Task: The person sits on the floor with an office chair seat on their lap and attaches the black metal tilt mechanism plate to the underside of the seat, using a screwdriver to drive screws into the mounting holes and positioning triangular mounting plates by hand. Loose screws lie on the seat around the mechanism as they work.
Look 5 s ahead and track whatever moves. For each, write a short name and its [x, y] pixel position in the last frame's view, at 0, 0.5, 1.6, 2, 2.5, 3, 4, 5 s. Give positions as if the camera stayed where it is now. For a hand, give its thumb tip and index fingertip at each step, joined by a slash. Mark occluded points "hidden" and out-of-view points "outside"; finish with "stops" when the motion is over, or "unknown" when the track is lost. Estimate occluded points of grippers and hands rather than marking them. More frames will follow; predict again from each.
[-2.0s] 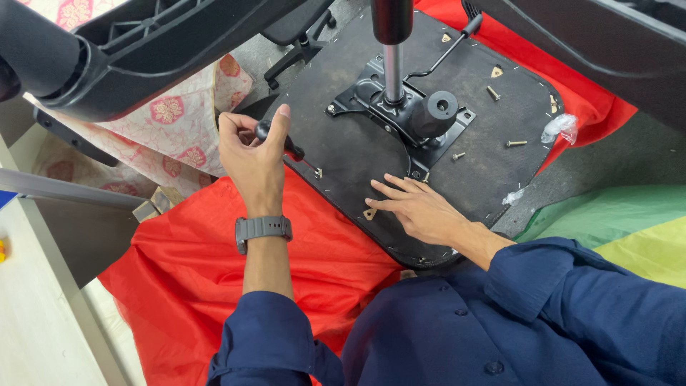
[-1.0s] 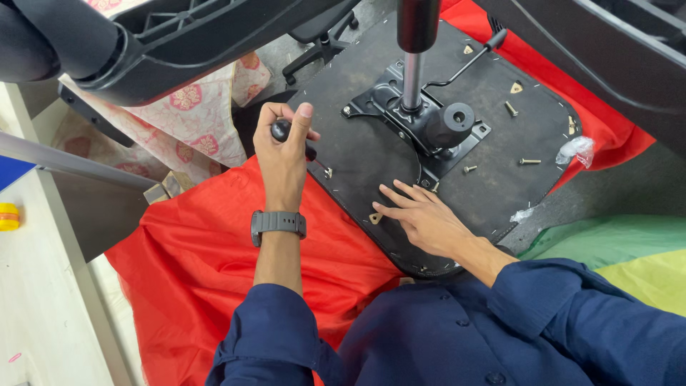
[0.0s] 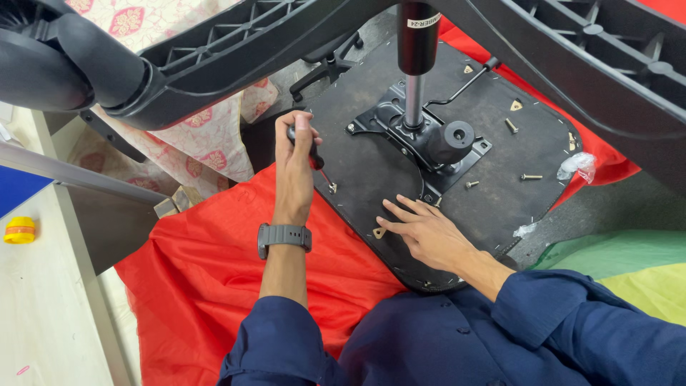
left hand: [302, 119]/[313, 122] [309, 128]/[295, 139] [327, 120]/[306, 139] [318, 113]/[319, 126] [297, 112]/[312, 118] [298, 124]/[291, 133] [286, 127]/[298, 125] [288, 118]/[285, 136]

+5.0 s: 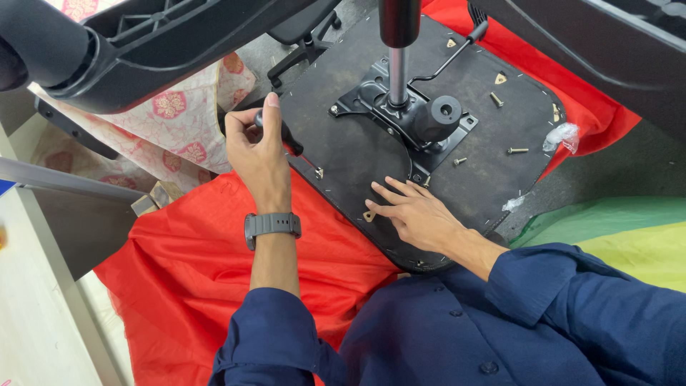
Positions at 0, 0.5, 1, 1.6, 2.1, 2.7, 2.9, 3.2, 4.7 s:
silver screw: [319, 172] [318, 171] [316, 171] [316, 171] [314, 169] [311, 164] [312, 160] [308, 158] [315, 167]
left hand: [269, 100]/[267, 121] [256, 97]/[273, 99] [283, 88]/[277, 102] [271, 102]/[287, 113] [282, 91]/[289, 100] [284, 99]/[293, 109] [278, 101]/[291, 108] [279, 99]/[297, 110] [272, 101]/[276, 121]
right hand: [395, 218]/[368, 205] [392, 219]/[369, 205] [392, 220]/[369, 207] [393, 220]/[369, 206] [394, 221]/[369, 206] [393, 217]/[374, 203] [396, 219]/[378, 206] [397, 223]/[378, 208] [395, 238]/[379, 211]

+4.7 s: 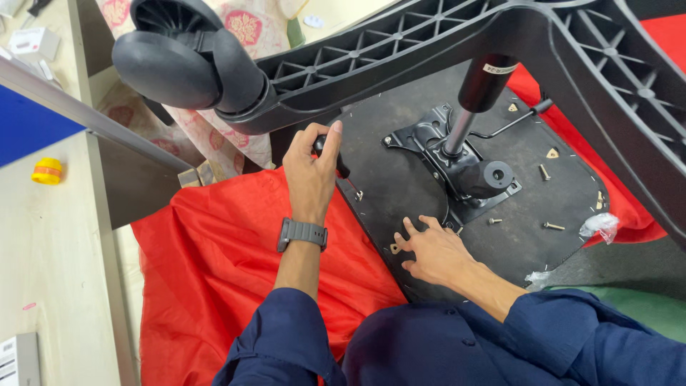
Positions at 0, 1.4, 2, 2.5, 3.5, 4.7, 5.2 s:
black-handled screwdriver: [341, 166] [353, 156] [344, 160] [346, 166] [334, 169] [354, 163] [357, 172]
silver screw: [359, 194] hidden [361, 202] [359, 204] [356, 208] [368, 206] [368, 207]
left hand: [337, 126]/[333, 143] [369, 143]/[367, 156] [359, 140]/[358, 151] [360, 147]/[360, 156] [348, 150]/[346, 156] [369, 138]/[343, 149] [339, 133]/[361, 129]
right hand: [408, 271]/[398, 241] [395, 264]/[394, 236] [394, 267]/[399, 248] [391, 266]/[403, 237] [393, 274]/[402, 241] stops

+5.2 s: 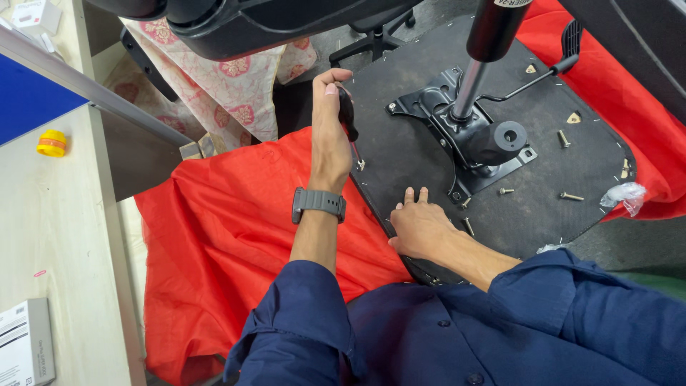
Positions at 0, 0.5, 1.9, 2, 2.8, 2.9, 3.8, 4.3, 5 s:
black-handled screwdriver: [349, 125] [357, 125] [355, 113] [349, 114] [374, 120] [371, 130] [373, 112] [392, 108] [369, 115]
left hand: [329, 81]/[354, 78] [349, 81]/[361, 83] [371, 87]/[353, 111] [364, 87]/[353, 111] [365, 78]/[379, 100] [370, 84]/[372, 106] [366, 76]/[383, 78] [415, 91]/[388, 103] [361, 70]/[378, 93]

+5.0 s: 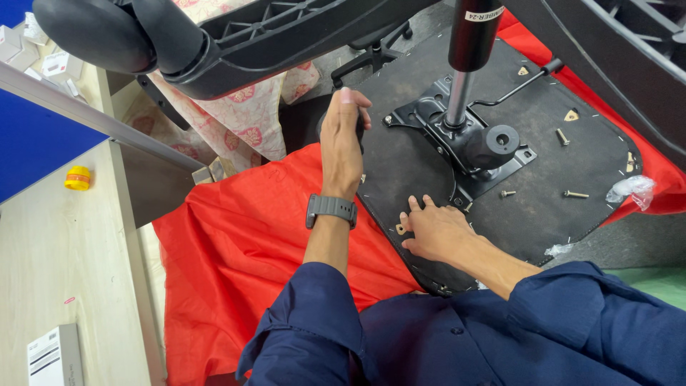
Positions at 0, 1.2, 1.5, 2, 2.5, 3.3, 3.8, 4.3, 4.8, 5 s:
black-handled screwdriver: [360, 133] [350, 145] [350, 143] [356, 130] [344, 156] [341, 157] [343, 147] [338, 157] [348, 152] [344, 155]
left hand: [349, 92]/[368, 111] [333, 106]/[356, 116] [334, 101]/[353, 109] [367, 104]/[349, 122] [334, 104]/[343, 128] [335, 109]/[324, 126] [320, 107]/[338, 111] [323, 113]/[324, 125] [346, 107]/[326, 116] [343, 108]/[346, 116]

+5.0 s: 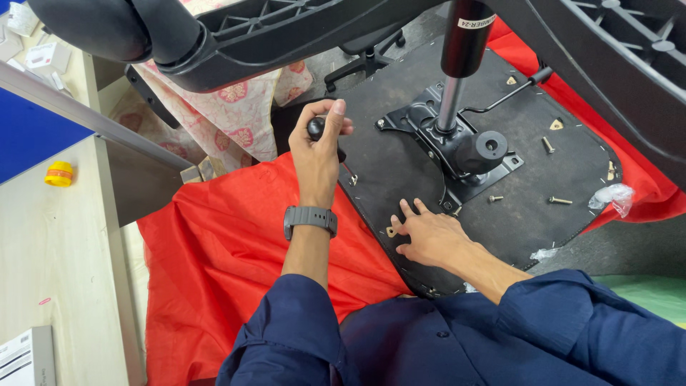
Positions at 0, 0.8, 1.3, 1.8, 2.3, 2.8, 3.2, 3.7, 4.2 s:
black-handled screwdriver: [338, 152] [343, 153] [344, 157] [343, 147] [330, 135] [340, 150] [349, 150] [343, 163] [351, 151]
left hand: [338, 106]/[340, 114] [338, 108]/[328, 134] [344, 103]/[349, 133] [326, 102]/[342, 111] [342, 105]/[341, 119] [323, 111]/[337, 117] [361, 124]/[334, 137] [347, 120]/[351, 136] [347, 117]/[353, 126]

